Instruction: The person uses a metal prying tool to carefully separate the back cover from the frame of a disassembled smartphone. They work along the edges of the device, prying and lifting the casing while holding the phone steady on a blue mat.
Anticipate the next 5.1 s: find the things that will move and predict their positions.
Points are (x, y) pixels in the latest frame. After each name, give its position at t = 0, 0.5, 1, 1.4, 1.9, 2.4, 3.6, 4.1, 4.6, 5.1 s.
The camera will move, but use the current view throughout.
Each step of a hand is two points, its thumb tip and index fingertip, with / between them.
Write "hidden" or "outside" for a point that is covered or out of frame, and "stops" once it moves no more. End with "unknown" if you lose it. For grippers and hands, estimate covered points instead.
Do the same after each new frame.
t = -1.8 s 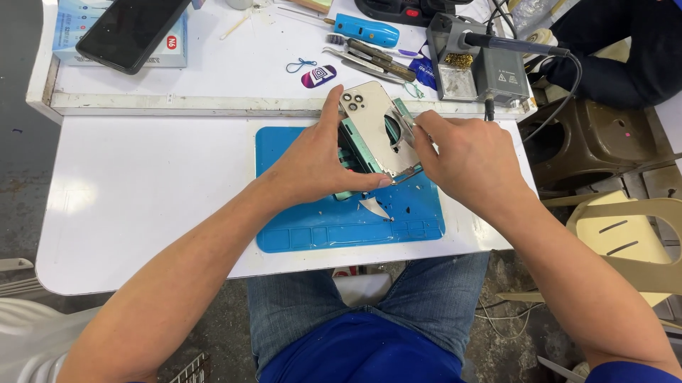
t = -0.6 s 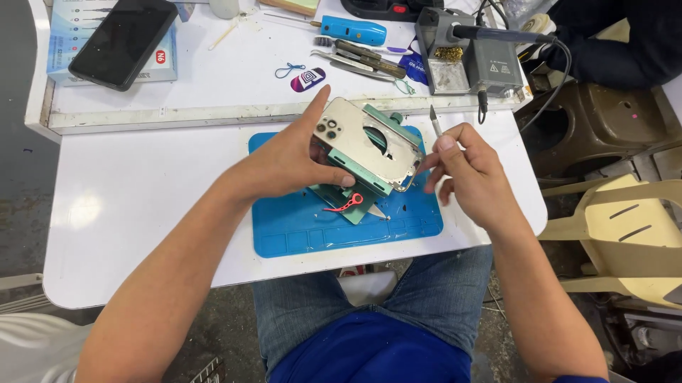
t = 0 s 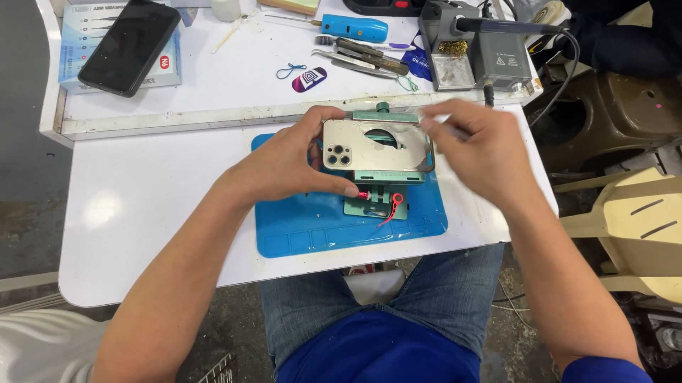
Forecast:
metal prying blade tool: (448, 128) (398, 127) (398, 125) (397, 127) (398, 125) (400, 127) (400, 128) (400, 127) (397, 128) (390, 130)
left hand: (353, 200)/(342, 120) (364, 197)/(340, 123) (364, 193)/(344, 124) (374, 190)/(346, 118) (339, 178)/(332, 114) (364, 182)/(335, 102) (363, 179)/(387, 167) stops
right hand: (429, 128)/(422, 124) (397, 128)/(398, 132) (398, 124)/(405, 135) (395, 122)/(402, 134) (396, 123)/(401, 136) (397, 127)/(403, 139) (391, 126)/(409, 137) (389, 125)/(411, 136) (387, 128)/(410, 136) (386, 131)/(409, 138)

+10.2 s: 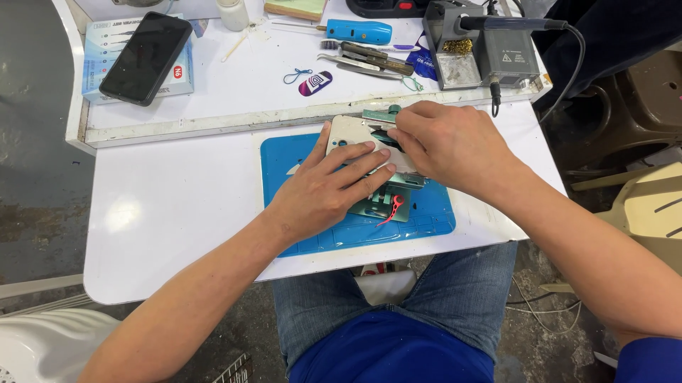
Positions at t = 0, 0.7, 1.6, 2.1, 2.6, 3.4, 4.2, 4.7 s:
metal prying blade tool: (388, 128) (386, 127) (394, 130) (393, 129) (437, 132) (408, 127) (405, 136) (402, 132)
left hand: (360, 176)/(390, 169) (357, 173)/(389, 169) (357, 173)/(390, 169) (363, 176)/(390, 168) (349, 165)/(368, 160) (337, 156)/(350, 146) (347, 167)/(358, 137) (395, 208)/(352, 131)
right hand: (394, 133)/(410, 133) (390, 126)/(416, 132) (398, 129)/(418, 135) (397, 131)/(416, 133) (420, 127)/(429, 136) (404, 122)/(417, 123) (412, 134)/(412, 132) (407, 128)/(412, 130)

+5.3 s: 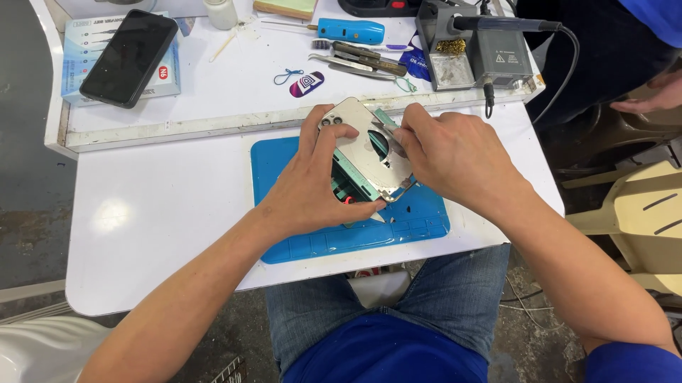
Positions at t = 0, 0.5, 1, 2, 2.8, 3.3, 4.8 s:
right hand: (403, 133)/(419, 134) (404, 131)/(410, 136) (402, 128)/(418, 139) (418, 141)/(414, 140) (418, 149)/(410, 141) (403, 127)/(420, 135) (398, 130)/(413, 137)

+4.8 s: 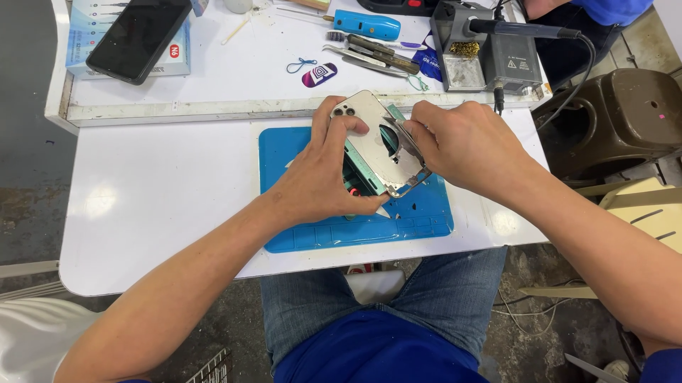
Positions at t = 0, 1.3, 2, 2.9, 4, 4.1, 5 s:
metal prying blade tool: (406, 126) (405, 128) (398, 127) (401, 126) (394, 123) stops
right hand: (412, 125)/(426, 134) (413, 129)/(430, 135) (410, 132)/(425, 135) (409, 125)/(428, 135) (425, 136)/(422, 131) (420, 132)/(425, 132) (426, 140)/(419, 130)

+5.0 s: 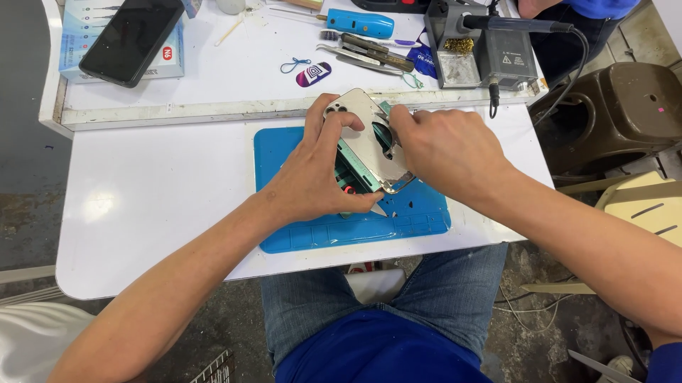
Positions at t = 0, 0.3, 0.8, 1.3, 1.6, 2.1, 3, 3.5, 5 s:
metal prying blade tool: (387, 120) (390, 120) (394, 124) (393, 121) (390, 120) (389, 122) (391, 125) (390, 121) (421, 107)
left hand: (380, 199)/(360, 131) (383, 200)/(356, 126) (382, 201)/(355, 121) (382, 200)/(355, 120) (382, 199)/(356, 119) (382, 200)/(356, 120) (382, 202)/(357, 116) (384, 200)/(356, 113) (336, 93)/(348, 135)
right hand: (422, 137)/(415, 128) (397, 124)/(418, 123) (404, 125)/(422, 129) (401, 123)/(421, 126) (396, 124)/(419, 128) (398, 127)/(420, 131) (398, 129)/(421, 132) (400, 124)/(421, 129) (413, 111)/(409, 135)

